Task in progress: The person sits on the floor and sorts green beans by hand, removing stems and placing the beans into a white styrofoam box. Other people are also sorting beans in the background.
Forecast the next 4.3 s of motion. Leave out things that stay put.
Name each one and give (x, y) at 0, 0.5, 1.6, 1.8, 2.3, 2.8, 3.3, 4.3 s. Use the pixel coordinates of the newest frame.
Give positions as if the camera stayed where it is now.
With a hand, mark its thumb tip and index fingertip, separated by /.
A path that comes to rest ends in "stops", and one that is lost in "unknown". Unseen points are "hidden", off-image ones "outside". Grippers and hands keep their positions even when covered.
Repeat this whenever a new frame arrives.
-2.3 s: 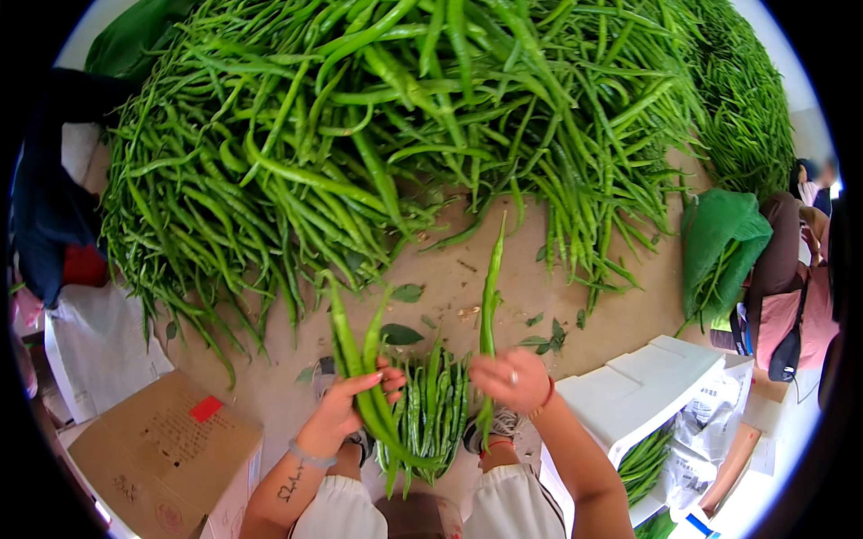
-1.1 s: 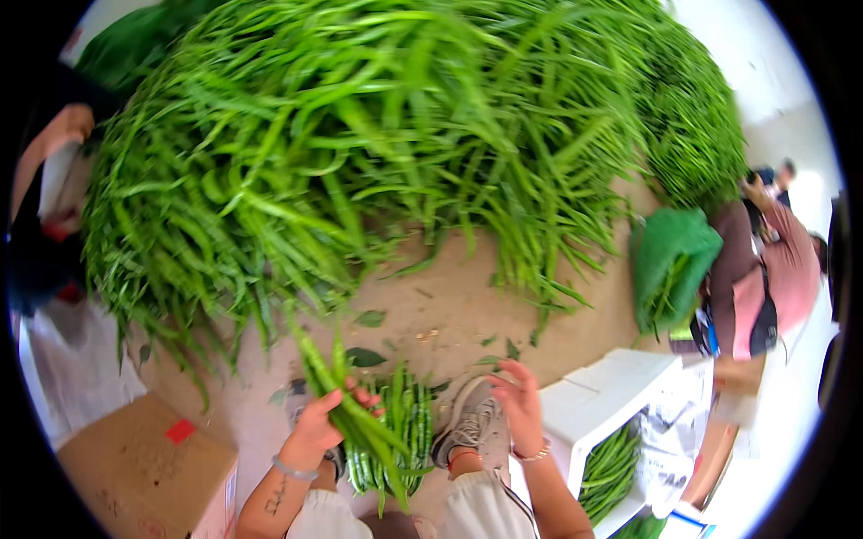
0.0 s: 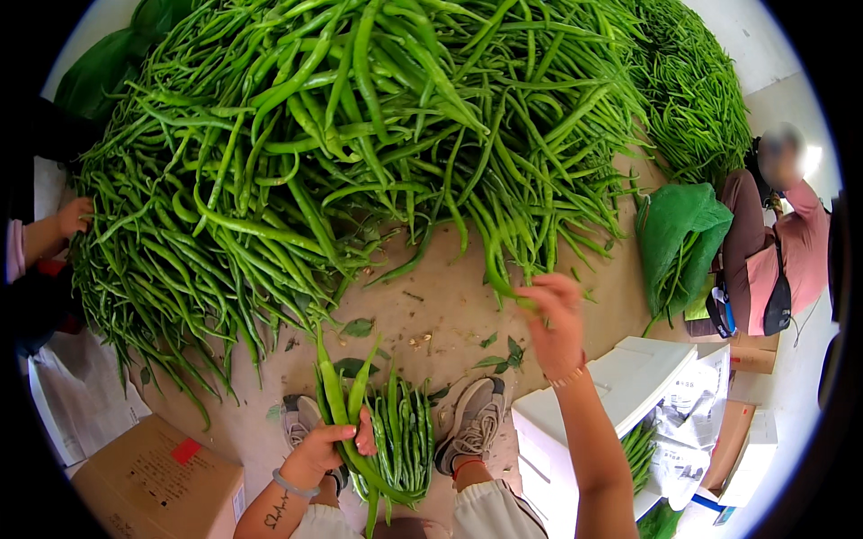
bunch of green beans: (345, 431) (364, 423) (384, 419) (392, 408) (372, 407) (370, 403) (335, 383) (700, 423)
curved green bean: (502, 286) (413, 389) hidden hidden hidden hidden hidden hidden
slender green bean: hidden hidden (525, 260) (506, 282) (605, 357) (379, 390) hidden hidden
light green bean: hidden hidden hidden hidden (446, 287) (446, 287) (459, 331) hidden
left hand: (350, 429)/(363, 418) (362, 415)/(377, 400) (389, 434)/(402, 413) (395, 421)/(414, 406) (394, 422)/(403, 399) (391, 415)/(396, 393) (359, 394)/(371, 352) (717, 466)/(713, 409)
right hand: (542, 300)/(539, 289) (484, 338)/(466, 333) (531, 296)/(521, 274) (523, 305)/(508, 287) (677, 347)/(674, 338) (449, 315)/(442, 295) (453, 344)/(460, 325) (649, 480)/(682, 423)

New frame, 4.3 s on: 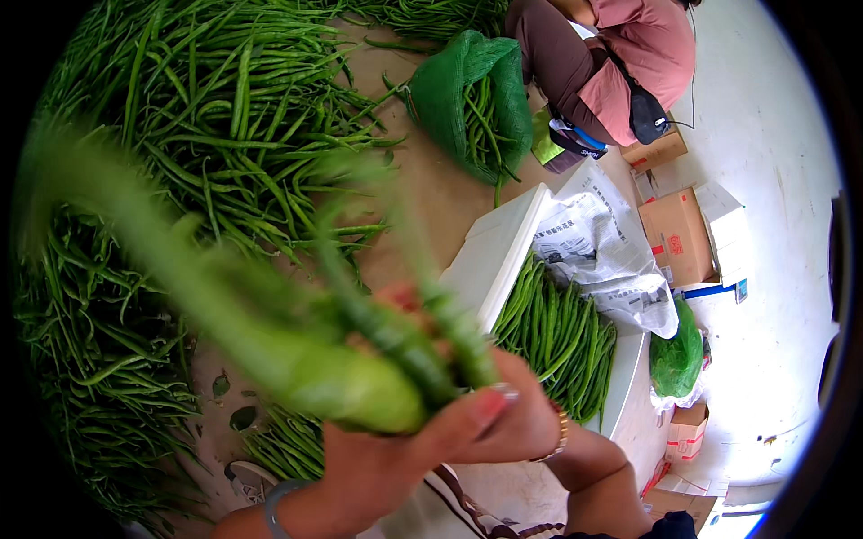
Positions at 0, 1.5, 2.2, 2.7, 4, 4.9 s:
bunch of green beans: hidden hidden hidden (246, 404) (233, 418) (250, 376)
left hand: (491, 406)/(442, 312) (256, 431)/(258, 420) (270, 421)/(272, 407) (270, 402)/(278, 386) (240, 405)/(257, 384) (254, 364)/(262, 354)
right hand: (438, 426)/(431, 342) (377, 256)/(378, 242) (321, 317)/(337, 313) (373, 268)/(390, 269) (418, 267)/(423, 259) (346, 278)/(353, 282)

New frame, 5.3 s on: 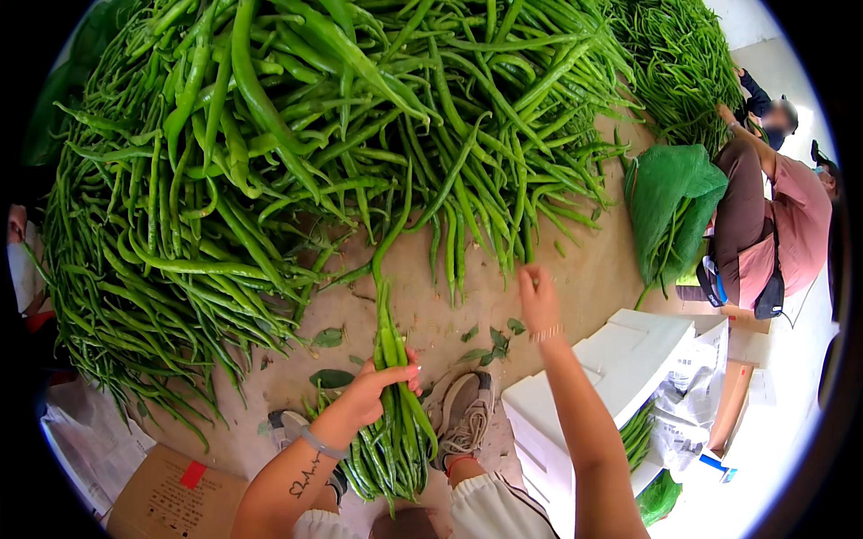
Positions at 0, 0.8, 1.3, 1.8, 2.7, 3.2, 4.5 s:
bunch of green beans: (395, 367) (364, 369) (326, 362) (398, 401) (334, 429) (312, 424) (287, 439)
left hand: (417, 370)/(417, 360) (378, 369)/(386, 366) (340, 360)/(346, 334) (409, 404)/(423, 387) (335, 429)/(342, 415) (317, 419)/(315, 404) (272, 425)/(272, 405)
right hand: (514, 284)/(515, 282) (425, 398)/(428, 395) (482, 267)/(496, 284) unknown

